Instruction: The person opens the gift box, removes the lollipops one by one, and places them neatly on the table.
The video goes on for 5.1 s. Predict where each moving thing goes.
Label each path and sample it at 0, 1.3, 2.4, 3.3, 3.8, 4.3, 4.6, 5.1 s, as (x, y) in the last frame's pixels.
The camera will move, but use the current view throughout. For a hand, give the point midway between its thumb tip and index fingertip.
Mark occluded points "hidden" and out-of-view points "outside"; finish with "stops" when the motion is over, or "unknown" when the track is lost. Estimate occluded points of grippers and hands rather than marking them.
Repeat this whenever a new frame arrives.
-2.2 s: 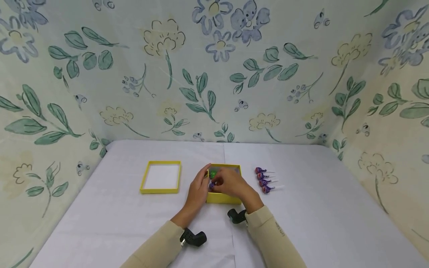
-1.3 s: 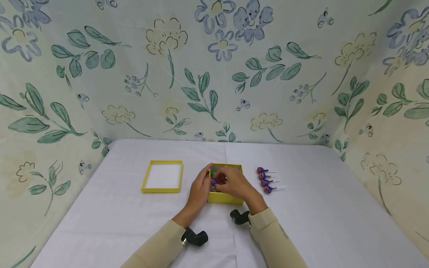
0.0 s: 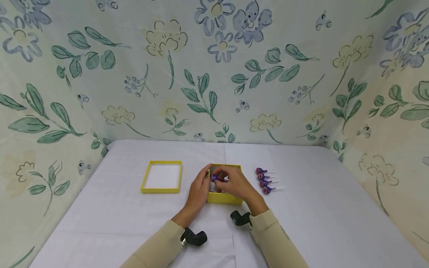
purple lollipop: (215, 178) (232, 176) (259, 184) (269, 188) (270, 191) (270, 193) stops
right hand: (217, 180) (232, 177) (261, 186) (273, 190) (274, 193) (274, 197) stops

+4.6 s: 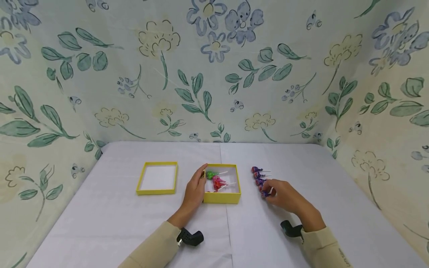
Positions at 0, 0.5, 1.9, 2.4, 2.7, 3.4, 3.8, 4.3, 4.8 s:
right hand: (269, 197) (268, 197) (259, 190) (244, 182) (235, 179) (220, 179) (220, 183) stops

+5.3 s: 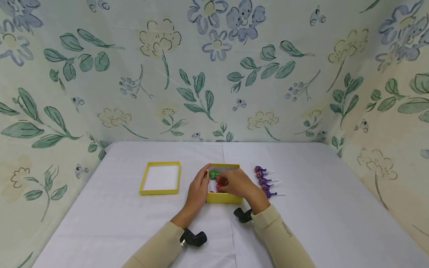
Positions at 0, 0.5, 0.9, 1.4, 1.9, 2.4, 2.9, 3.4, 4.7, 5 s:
red lollipop: (219, 187) (219, 187) (219, 187) (219, 186) (219, 184) (218, 180) (224, 174) (243, 168) (279, 178) (281, 180)
right hand: (222, 188) (221, 188) (222, 188) (221, 187) (220, 186) (221, 182) (226, 176) (246, 170) (282, 180) (284, 182)

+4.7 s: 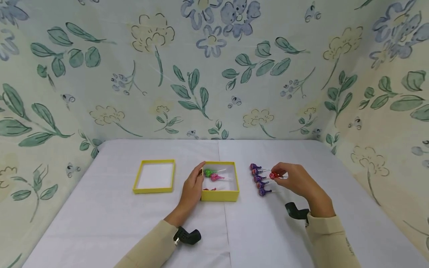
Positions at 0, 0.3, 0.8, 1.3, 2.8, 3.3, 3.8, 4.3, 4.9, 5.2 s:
red lollipop: (273, 176) (275, 178) (276, 181) (275, 186) stops
right hand: (277, 177) (279, 179) (279, 183) (279, 188) (275, 182) (252, 179) (220, 179) (210, 187) (209, 190) (209, 191)

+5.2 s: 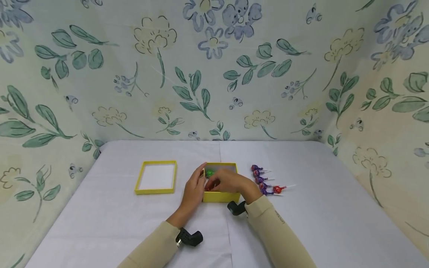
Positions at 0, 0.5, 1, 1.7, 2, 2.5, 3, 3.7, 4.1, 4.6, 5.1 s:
red lollipop: (208, 189) (207, 190) (208, 189) (208, 188) (208, 185) (210, 181) (216, 177) (236, 173) (246, 172) (257, 170) (267, 170)
right hand: (211, 192) (211, 191) (212, 189) (211, 187) (211, 186) (214, 182) (221, 177) (239, 174) (249, 174) (261, 171) (270, 170)

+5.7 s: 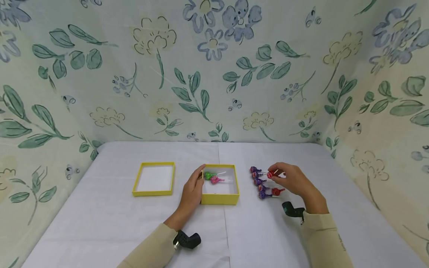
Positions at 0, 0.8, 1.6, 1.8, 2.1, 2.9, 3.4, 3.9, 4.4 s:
red lollipop: (271, 175) (273, 181) (274, 184) (274, 184) (274, 185) (273, 185) hidden hidden hidden
right hand: (273, 176) (276, 181) (277, 184) (277, 184) (277, 184) (267, 178) (257, 180) (248, 182) (238, 186)

